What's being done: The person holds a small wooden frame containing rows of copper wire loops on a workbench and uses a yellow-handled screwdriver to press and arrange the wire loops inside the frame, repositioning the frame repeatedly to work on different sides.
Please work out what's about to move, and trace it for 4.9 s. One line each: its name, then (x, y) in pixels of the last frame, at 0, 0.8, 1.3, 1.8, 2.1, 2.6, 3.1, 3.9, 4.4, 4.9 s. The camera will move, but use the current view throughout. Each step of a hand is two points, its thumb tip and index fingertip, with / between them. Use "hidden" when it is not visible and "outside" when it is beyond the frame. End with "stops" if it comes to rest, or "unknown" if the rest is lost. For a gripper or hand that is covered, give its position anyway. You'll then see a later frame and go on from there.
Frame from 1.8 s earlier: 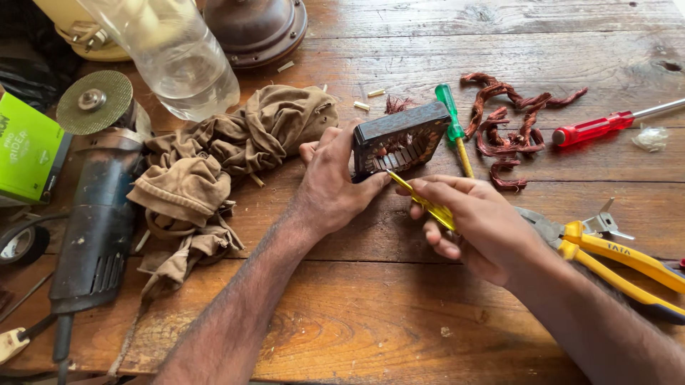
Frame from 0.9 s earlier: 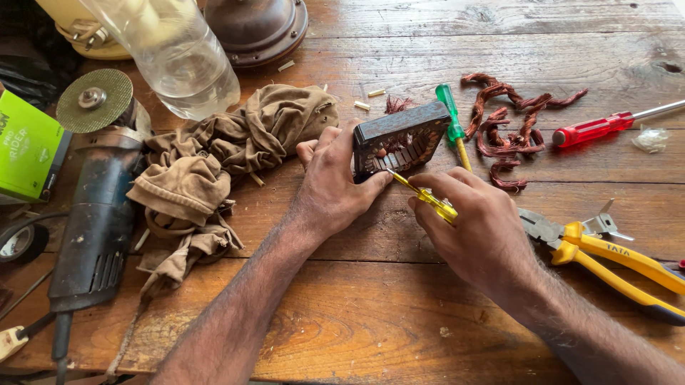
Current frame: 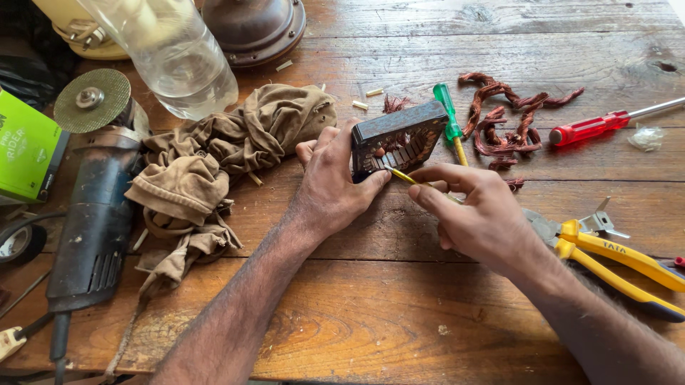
dark square stator frame with copper wire: (398, 140) (426, 154) (496, 137) (489, 147) (476, 154) (476, 147) (468, 149) (475, 143) (479, 139) (482, 157)
small yellow-handled screwdriver: (428, 189) (467, 199) (559, 193) (555, 198) (536, 203) (532, 198) (524, 204) (535, 200) (533, 196) (594, 199)
left hand: (386, 176)/(367, 126) (414, 191)/(399, 174) (492, 168)/(472, 158) (481, 166)/(467, 153) (471, 168)/(446, 150) (467, 167)/(454, 155) (457, 159)/(435, 150) (462, 157)/(444, 146) (464, 149)/(452, 146) (458, 159)/(455, 143)
right hand: (416, 192)/(406, 183) (460, 205)/(461, 189) (549, 197)/(551, 172) (547, 199)/(545, 180) (525, 203)/(527, 185) (522, 199)/(524, 179) (513, 206)/(514, 187) (521, 202)/(521, 180) (522, 199)/(522, 180) (559, 166)/(580, 122)

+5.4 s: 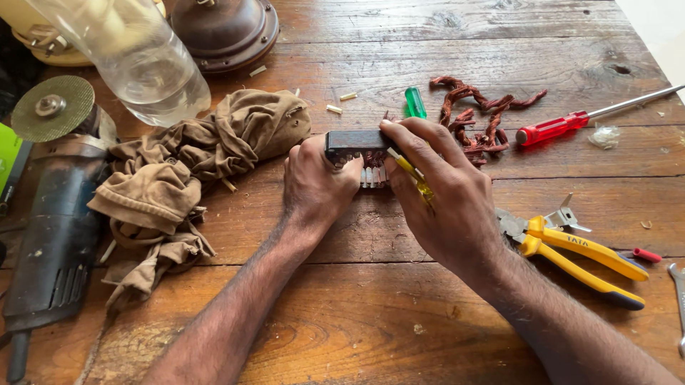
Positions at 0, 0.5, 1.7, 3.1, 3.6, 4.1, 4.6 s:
dark square stator frame with copper wire: (370, 158) (365, 142) (360, 149) (355, 151) (362, 153) stops
small yellow-handled screwdriver: (417, 180) (405, 161) (398, 177) (396, 183) (405, 184) (413, 188) (413, 184)
left hand: (356, 156)/(350, 157) (361, 159)/(338, 135) (353, 160)/(340, 140) (344, 159)/(327, 138) (349, 164)/(339, 152) (371, 159)/(349, 146) (365, 160)/(343, 136)
right hand: (389, 163)/(388, 122) (382, 150)/(382, 101) (377, 170)/(376, 109) (373, 176)/(371, 108) (379, 177)/(380, 109) (389, 183)/(390, 110) (391, 171)/(383, 110)

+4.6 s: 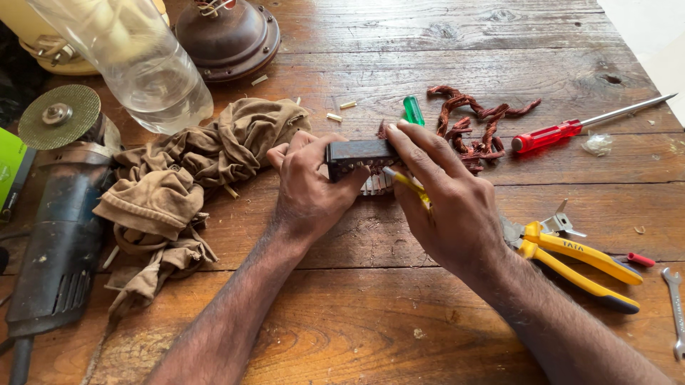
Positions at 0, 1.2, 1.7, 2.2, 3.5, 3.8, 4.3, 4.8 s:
dark square stator frame with copper wire: (372, 166) (353, 185) (368, 158) (360, 154) (336, 143) (343, 147) (339, 149) (357, 151)
small yellow-handled screwdriver: (417, 190) (401, 212) (429, 184) (419, 186) (367, 187) (370, 188) (363, 185) (383, 185)
left hand: (372, 169)/(351, 146) (360, 195)/(332, 173) (363, 167)/(324, 94) (350, 181)/(347, 118) (311, 167)/(282, 91) (319, 168)/(292, 97) (324, 174)/(296, 102) (345, 180)/(316, 100)
right hand: (397, 179)/(391, 125) (377, 196)/(369, 144) (402, 168)/(401, 115) (392, 173)/(392, 111) (352, 193)/(370, 165) (355, 196)/(372, 179) (344, 189)/(359, 178) (363, 185)/(377, 178)

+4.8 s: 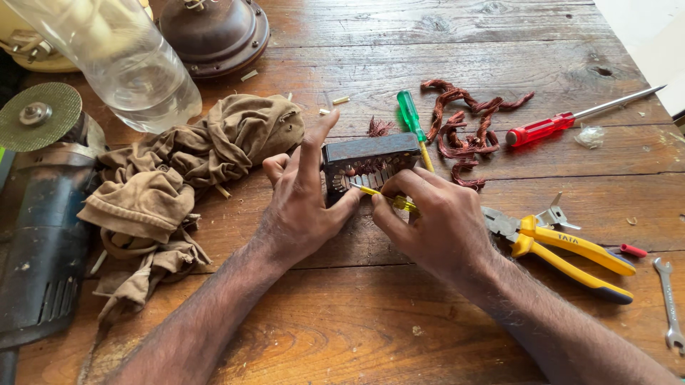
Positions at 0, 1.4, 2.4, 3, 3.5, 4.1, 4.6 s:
dark square stator frame with copper wire: (370, 167) (364, 166) (362, 167) (362, 164) (361, 154) (362, 149) (339, 149)
small yellow-handled screwdriver: (397, 201) (392, 202) (394, 207) (391, 208) (384, 197) (379, 200) (361, 200)
left hand: (357, 194)/(329, 117) (350, 193)/(336, 121) (347, 198)/(331, 147) (341, 198)/(326, 146) (343, 187)/(322, 108) (346, 183)/(330, 110) (325, 185)/(308, 119)
right hand: (377, 201)/(391, 194) (371, 201)/(387, 196) (375, 209)/(376, 191) (379, 209)/(382, 201) (369, 196)/(379, 193) (370, 202)/(361, 185) (346, 199)/(340, 179)

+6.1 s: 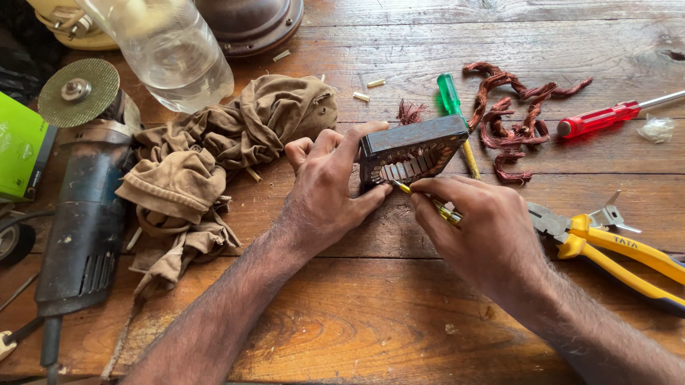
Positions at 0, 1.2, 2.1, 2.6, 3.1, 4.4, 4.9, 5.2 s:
dark square stator frame with copper wire: (412, 154) (407, 159) (407, 160) (404, 161) (406, 166) (404, 183) (449, 134) (423, 129)
small yellow-handled screwdriver: (438, 206) (442, 177) (430, 207) (424, 211) (426, 212) (450, 230) (485, 199) (477, 190)
left hand: (388, 190)/(381, 122) (383, 193)/(380, 127) (379, 208)/(379, 182) (375, 209)/(375, 185) (380, 211)/(376, 189) (379, 232)/(373, 193) (437, 176)/(427, 145) (410, 162)/(404, 134)
right hand: (417, 202)/(415, 188) (426, 180)/(431, 170) (412, 207)/(422, 199) (407, 209)/(416, 197) (408, 208)/(413, 199) (433, 225)/(446, 223) (471, 203)/(474, 195) (460, 192)/(465, 181)

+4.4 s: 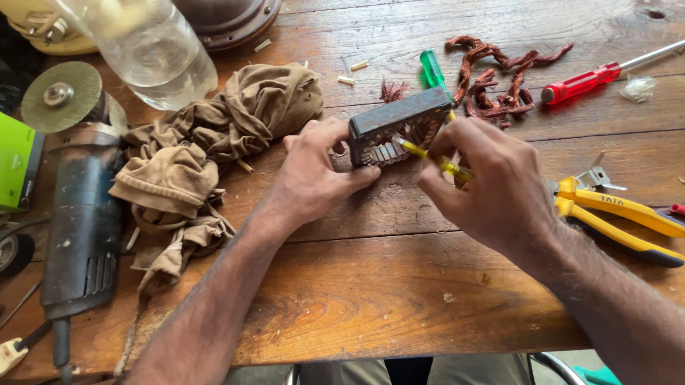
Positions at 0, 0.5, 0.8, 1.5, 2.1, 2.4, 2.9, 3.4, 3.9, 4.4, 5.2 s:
dark square stator frame with copper wire: (399, 130) (436, 86) (413, 84) (379, 78) (372, 81) (373, 83) (372, 85) (373, 80) (374, 69) (377, 73) (344, 86)
small yellow-handled screwdriver: (442, 164) (472, 141) (464, 130) (408, 128) (396, 131) (399, 134) (406, 133) (409, 133) (393, 133) (399, 139) (382, 145)
left hand: (381, 176)/(372, 144) (428, 123)/(418, 98) (403, 115)/(396, 92) (366, 107)/(357, 82) (357, 112)/(352, 86) (356, 115)/(351, 88) (356, 114)/(351, 87) (356, 115)/(353, 86) (357, 99)/(352, 68) (360, 104)/(355, 74) (335, 119)/(272, 28)
right hand: (427, 162)/(438, 158) (459, 145)/(462, 138) (449, 134)/(453, 123) (393, 139)/(400, 126) (388, 141)/(393, 132) (383, 139)/(394, 132) (385, 136)/(397, 122) (402, 133)/(386, 120) (397, 142)/(377, 130) (406, 145)/(382, 131) (368, 146)/(367, 127)

